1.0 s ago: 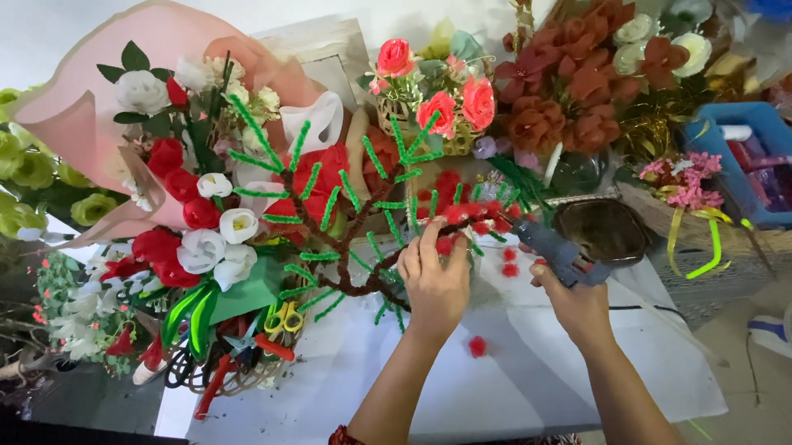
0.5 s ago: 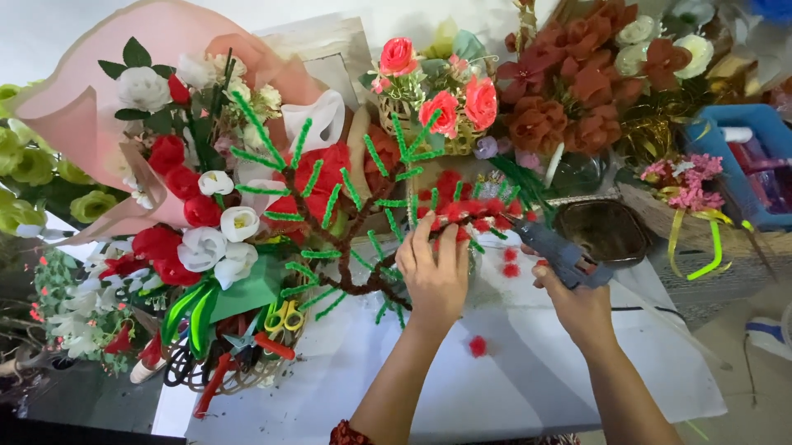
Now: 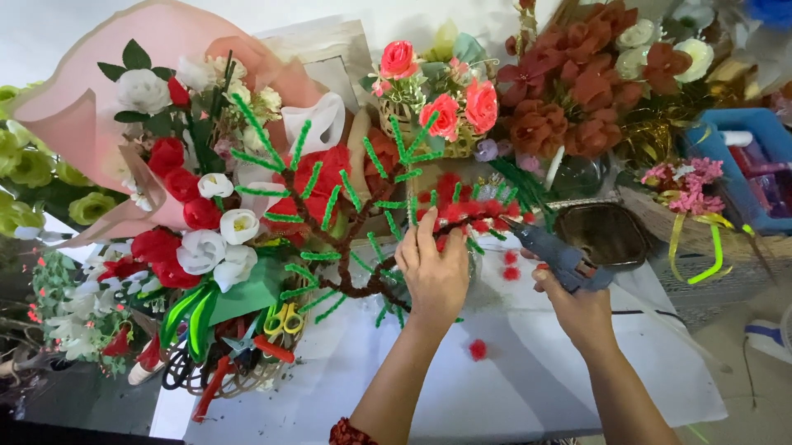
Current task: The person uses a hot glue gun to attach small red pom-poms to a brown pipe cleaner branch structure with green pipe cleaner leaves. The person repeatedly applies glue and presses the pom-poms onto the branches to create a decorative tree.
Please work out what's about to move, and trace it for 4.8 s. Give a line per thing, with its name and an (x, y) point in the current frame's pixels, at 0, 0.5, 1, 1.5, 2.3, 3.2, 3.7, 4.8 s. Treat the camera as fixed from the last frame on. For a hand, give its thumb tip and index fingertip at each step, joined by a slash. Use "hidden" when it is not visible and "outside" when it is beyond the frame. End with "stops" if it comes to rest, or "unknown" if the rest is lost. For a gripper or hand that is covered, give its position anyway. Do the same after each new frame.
blue-gray hot glue gun: (561, 257) (568, 260) (582, 269) (536, 286) (486, 259) (482, 254) stops
small red pom-pom: (478, 350) (478, 350) hidden hidden (402, 277) (404, 260) (407, 258) (411, 254)
left hand: (461, 231)/(458, 235) (456, 238)/(450, 230) (497, 343)/(487, 349) (475, 368)/(483, 342) (395, 288)/(397, 276) (393, 268)/(396, 257) (398, 265)/(400, 258) (400, 261)/(401, 250)
right hand: (519, 256)/(525, 272) (537, 267)/(540, 279) (559, 282)/(548, 268) (520, 304)/(530, 282) (476, 276)/(499, 265) (478, 273)/(503, 263) (475, 274)/(503, 266) (472, 272)/(503, 266)

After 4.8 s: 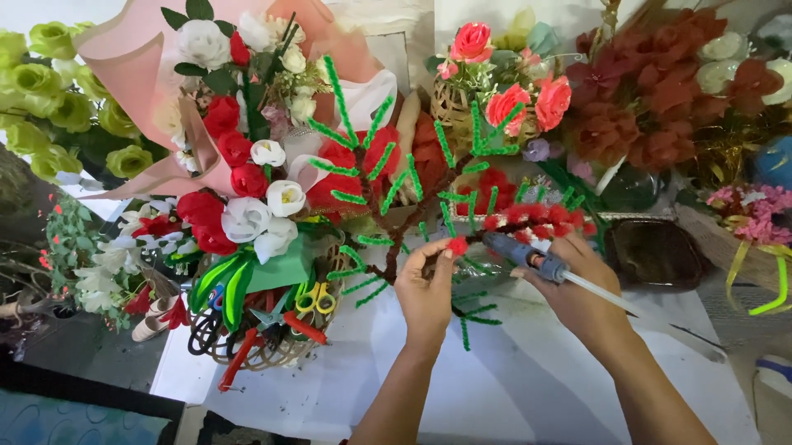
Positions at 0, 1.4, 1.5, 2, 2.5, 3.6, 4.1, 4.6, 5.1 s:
blue-gray hot glue gun: (527, 257) (605, 270) (606, 270) (616, 274) (626, 278) (652, 281) (687, 302) (679, 307) (558, 300)
small red pom-pom: (458, 246) hidden hidden hidden (468, 226) stops
small red pom-pom: (552, 278) (552, 278) (552, 278) (552, 278) (552, 278) (552, 278) (552, 278) (510, 290) (459, 304)
left hand: (446, 252)/(449, 241) (457, 223)/(470, 223) (456, 224)/(468, 221) (460, 223)/(468, 218) (462, 233)/(464, 209) (500, 275)/(497, 265) (541, 327)/(560, 282) (570, 343)/(578, 318) (458, 313)/(460, 303)
right hand: (517, 273)/(552, 271) (579, 281)/(607, 274) (579, 282)/(610, 274) (585, 284)/(616, 276) (596, 289)/(624, 272) (621, 290)/(648, 283) (650, 303)/(673, 304) (641, 311)/(669, 307) (543, 318)/(559, 295)

